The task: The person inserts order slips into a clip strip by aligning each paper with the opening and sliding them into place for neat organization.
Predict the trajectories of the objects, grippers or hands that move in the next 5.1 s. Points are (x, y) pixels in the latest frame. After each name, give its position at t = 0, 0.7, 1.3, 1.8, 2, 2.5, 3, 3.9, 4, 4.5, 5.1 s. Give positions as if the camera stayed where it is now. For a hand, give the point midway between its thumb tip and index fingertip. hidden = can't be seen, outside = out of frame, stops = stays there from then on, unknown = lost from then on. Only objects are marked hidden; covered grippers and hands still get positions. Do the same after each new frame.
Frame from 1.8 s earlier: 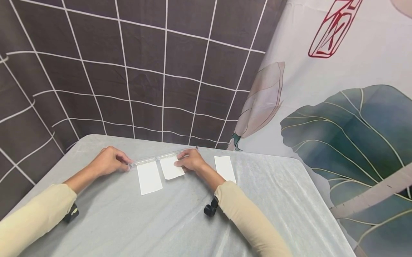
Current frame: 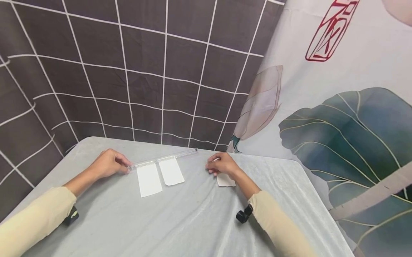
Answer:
white rectangular paper slip: (225, 175) (225, 175) (225, 175) (225, 172) (225, 173) (225, 172) (218, 169) (207, 164) (206, 165) (202, 162) (199, 162)
right hand: (209, 165) (222, 167) (229, 170) (231, 171) (231, 171) (232, 171) (227, 166) (215, 163) (214, 162) (209, 159) (206, 159)

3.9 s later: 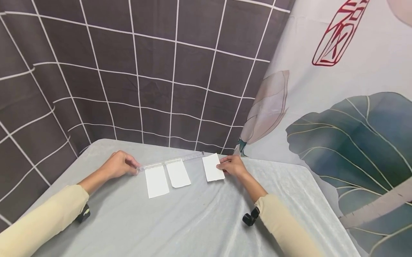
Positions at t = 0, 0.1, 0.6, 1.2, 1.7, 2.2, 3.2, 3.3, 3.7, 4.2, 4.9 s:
clear plastic clip strip: (171, 161) (171, 161) (171, 161) (171, 161) (171, 161) (171, 161) (172, 161) (172, 161) (171, 161) (174, 159) (195, 157)
long white paper slip: (156, 181) (156, 181) (156, 181) (156, 181) (156, 181) (156, 181) (156, 181) (156, 181) (157, 181) (156, 178) (175, 171)
white paper slip with rounded corner: (178, 173) (178, 173) (178, 173) (178, 173) (178, 173) (178, 173) (178, 173) (178, 173) (178, 173) (178, 172) (197, 169)
white rectangular paper slip: (213, 167) (212, 167) (208, 165) (205, 165) (203, 166) (199, 166) (198, 167) (198, 167) (198, 168) (198, 169) (217, 169)
left hand: (140, 171) (140, 171) (140, 171) (140, 170) (139, 171) (139, 171) (140, 171) (140, 170) (140, 170) (141, 165) (165, 158)
right hand: (221, 166) (220, 165) (216, 162) (212, 161) (209, 162) (205, 162) (207, 154) (205, 153) (203, 154) (206, 155) (227, 158)

